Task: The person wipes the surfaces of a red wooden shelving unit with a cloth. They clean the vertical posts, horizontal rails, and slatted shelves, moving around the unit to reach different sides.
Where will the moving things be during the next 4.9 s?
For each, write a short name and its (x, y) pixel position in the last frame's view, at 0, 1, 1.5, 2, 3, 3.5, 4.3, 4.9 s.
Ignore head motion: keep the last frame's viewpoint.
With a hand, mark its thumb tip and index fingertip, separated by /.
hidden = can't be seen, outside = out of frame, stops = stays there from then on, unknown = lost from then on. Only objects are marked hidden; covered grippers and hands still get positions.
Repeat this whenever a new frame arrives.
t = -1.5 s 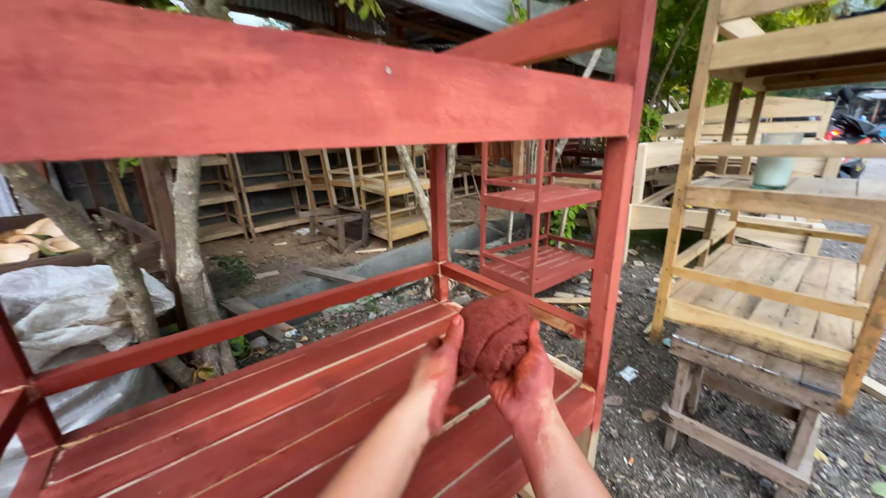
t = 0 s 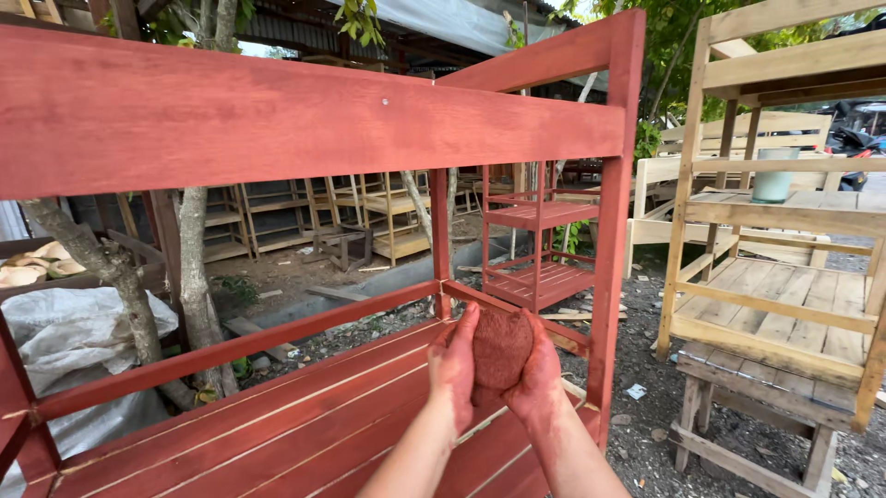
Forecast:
red-stained cloth: (500, 349) (526, 342) (554, 336) (559, 338) (566, 376) (565, 358) (540, 349) (483, 327)
left hand: (469, 309)/(484, 320) (541, 317)/(514, 328) (581, 327)/(530, 321) (579, 353)/(535, 314) (553, 395)/(565, 350) (554, 377)/(576, 341) (525, 357)/(550, 360) (490, 344)/(469, 312)
right hand: (527, 312)/(496, 309) (607, 369)/(599, 367) (667, 366)/(659, 363) (648, 357)/(640, 353) (645, 353)/(636, 349) (629, 354)/(620, 351) (611, 340)/(606, 335) (618, 355)/(613, 351)

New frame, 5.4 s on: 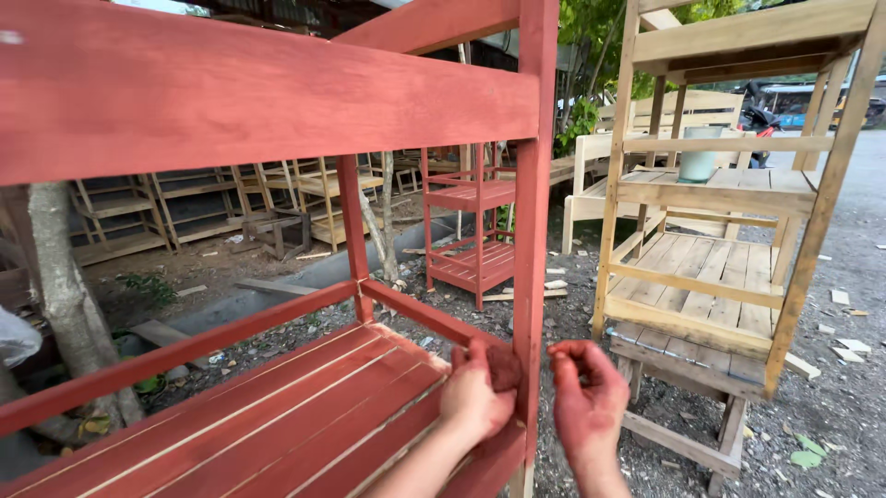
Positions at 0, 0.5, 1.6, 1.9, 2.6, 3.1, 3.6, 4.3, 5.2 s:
red-stained cloth: (501, 368) (443, 407) (392, 330) (368, 321) (407, 353) (366, 326) (374, 319) (463, 373) (508, 431)
left hand: (507, 390)/(478, 344) (469, 421)/(465, 370) (403, 317)/(367, 296) (381, 293)/(347, 282) (414, 328)/(401, 320) (363, 294)/(331, 305) (380, 297)/(353, 293) (469, 347)/(447, 338) (485, 390)/(463, 372)
right hand: (559, 355)/(552, 348) (541, 367)/(530, 362) (421, 357)/(415, 355) (402, 361)/(401, 358) (447, 356)/(443, 351) (440, 359)/(434, 360) (440, 363)/(436, 363) (550, 356)/(543, 352) (512, 415)/(507, 374)

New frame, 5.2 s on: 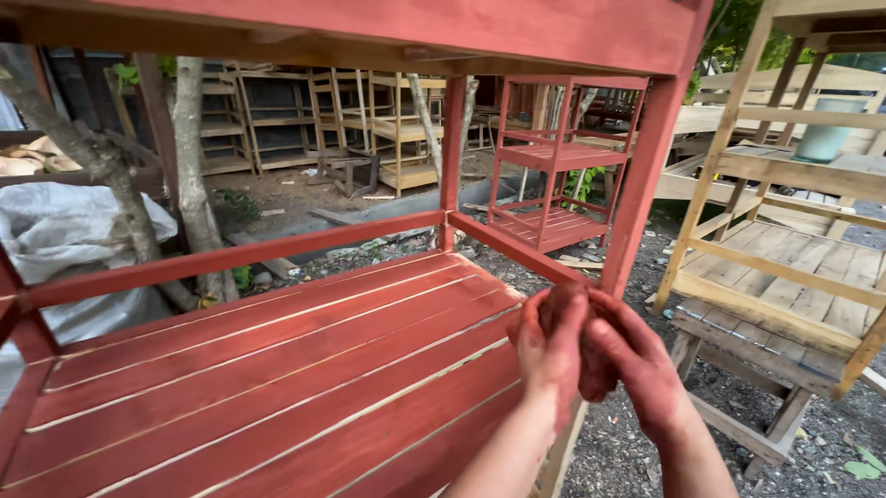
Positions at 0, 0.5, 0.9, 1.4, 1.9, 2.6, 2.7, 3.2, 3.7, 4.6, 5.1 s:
red-stained cloth: (588, 339) (605, 328) (688, 314) (762, 199) (713, 189) (598, 228) (583, 234) (553, 278) (507, 320) (544, 338) (600, 356)
left hand: (579, 298)/(553, 289) (578, 331)/(565, 307) (622, 302)/(611, 315) (723, 165)/(746, 190) (688, 178)/(656, 188) (605, 250)/(577, 235) (586, 258)/(558, 247) (574, 349)/(546, 342) (586, 415)/(566, 416) (551, 426)/(532, 424) (591, 422)/(561, 432)
right hand: (595, 326)/(591, 297) (584, 341)/(593, 321) (720, 280)/(715, 271) (806, 174)/(782, 180) (755, 152)/(710, 175) (605, 202)/(584, 219) (590, 206)/(568, 222) (553, 255)/(530, 267) (501, 321)/(488, 306) (549, 355)/(528, 343) (610, 363)/(577, 371)

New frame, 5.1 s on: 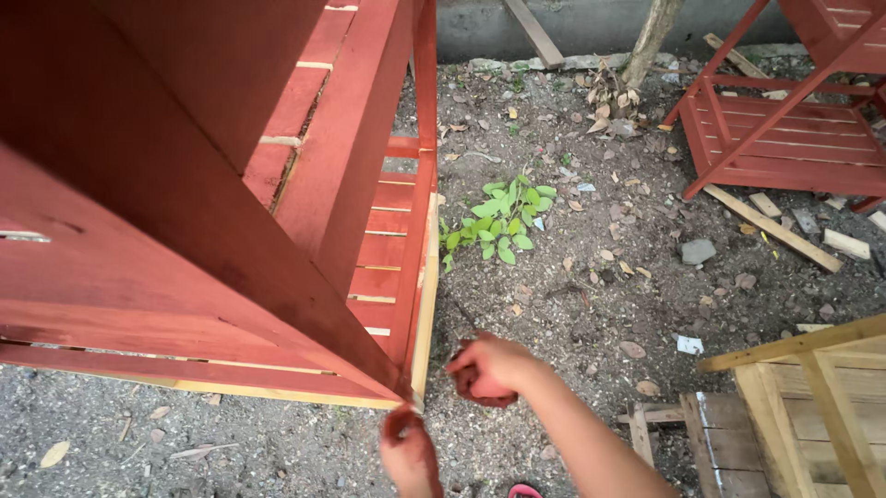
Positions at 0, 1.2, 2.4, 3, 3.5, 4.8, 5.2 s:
red-stained cloth: (479, 379) (469, 340) (453, 387) (455, 286) (464, 303) (465, 269) (466, 271)
left hand: (412, 414)/(398, 398) (463, 341)/(434, 340) (420, 342)/(424, 320) (434, 263)/(459, 260) (433, 293)/(443, 278) (444, 252)/(463, 251) (451, 265)/(444, 271)
right hand: (472, 393)/(447, 373) (463, 284)/(462, 288) (422, 345)/(407, 333) (434, 245)/(414, 235) (425, 263)/(411, 258) (442, 227)/(422, 215) (439, 224)/(427, 207)

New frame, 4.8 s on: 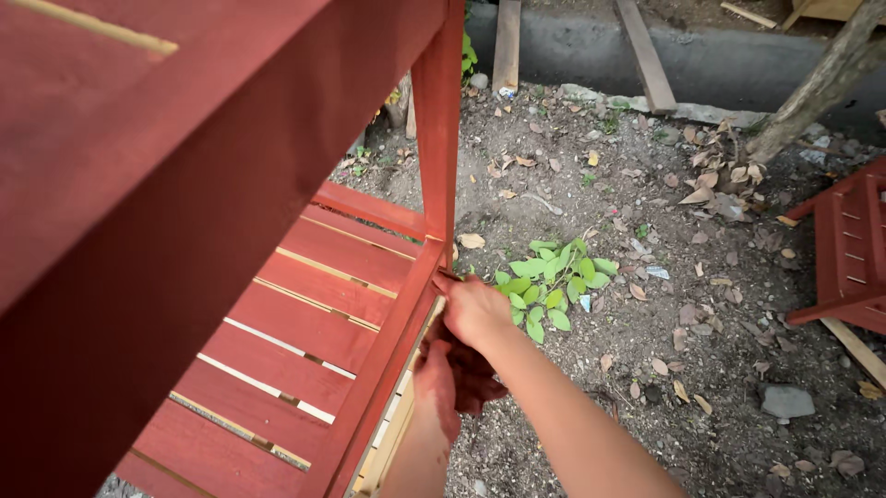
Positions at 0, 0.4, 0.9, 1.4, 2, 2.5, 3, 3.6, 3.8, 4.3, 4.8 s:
red-stained cloth: (467, 369) (466, 373) (405, 487) outside outside outside outside outside outside outside outside
left hand: (444, 343)/(469, 347) (448, 361)/(442, 358) (389, 474)/(385, 459) outside outside outside outside outside outside outside outside
right hand: (454, 305)/(436, 281) (450, 303)/(443, 276) (385, 414)/(378, 388) outside/(338, 484) (352, 494)/(335, 457) outside outside outside/(387, 486) (365, 479)/(375, 458) outside/(360, 486) outside

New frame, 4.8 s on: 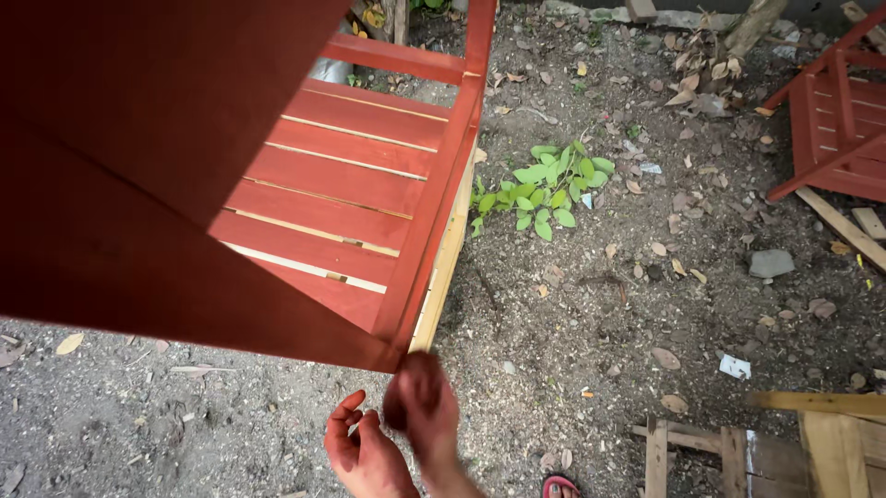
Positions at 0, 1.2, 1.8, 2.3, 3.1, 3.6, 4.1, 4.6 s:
red-stained cloth: (413, 389) (448, 247) (431, 315) (439, 302) (438, 286) (423, 402) (467, 393) (470, 328)
left hand: (371, 417)/(362, 398) (432, 369)/(417, 336) (434, 319)/(409, 295) (416, 342)/(390, 320) (422, 365)/(407, 334) (383, 425)/(375, 410) (423, 365)/(448, 358) (427, 307)/(437, 299)
right hand: (407, 378)/(410, 374) (437, 245)/(465, 228) (437, 314)/(427, 297) (424, 308)/(440, 286) (419, 299)/(439, 272) (419, 391)/(416, 360) (489, 350)/(460, 349) (526, 315)/(496, 307)

